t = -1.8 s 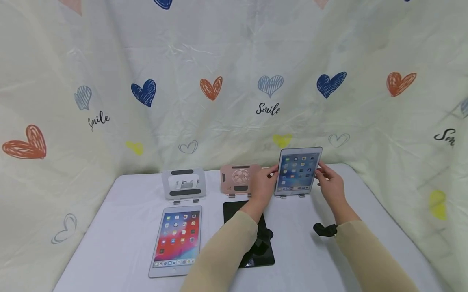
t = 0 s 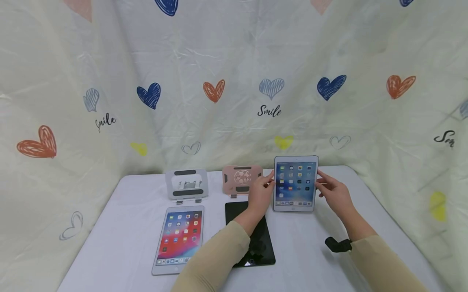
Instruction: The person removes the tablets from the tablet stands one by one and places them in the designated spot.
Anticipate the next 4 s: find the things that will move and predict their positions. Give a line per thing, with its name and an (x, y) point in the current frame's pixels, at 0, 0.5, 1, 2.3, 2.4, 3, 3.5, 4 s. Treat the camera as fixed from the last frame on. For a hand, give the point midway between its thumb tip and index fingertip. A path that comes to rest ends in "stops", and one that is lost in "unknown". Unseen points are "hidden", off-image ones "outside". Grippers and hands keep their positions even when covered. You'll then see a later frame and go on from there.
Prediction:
white tablet with blue screen: (295, 183) (297, 188) (301, 194) (312, 216) (311, 218) (310, 223) (311, 228) (311, 228)
left hand: (282, 175) (284, 180) (288, 189) (295, 214) (294, 215) (295, 220) (295, 228) (295, 226)
right hand: (324, 176) (326, 178) (329, 184) (333, 207) (333, 208) (332, 213) (333, 217) (331, 218)

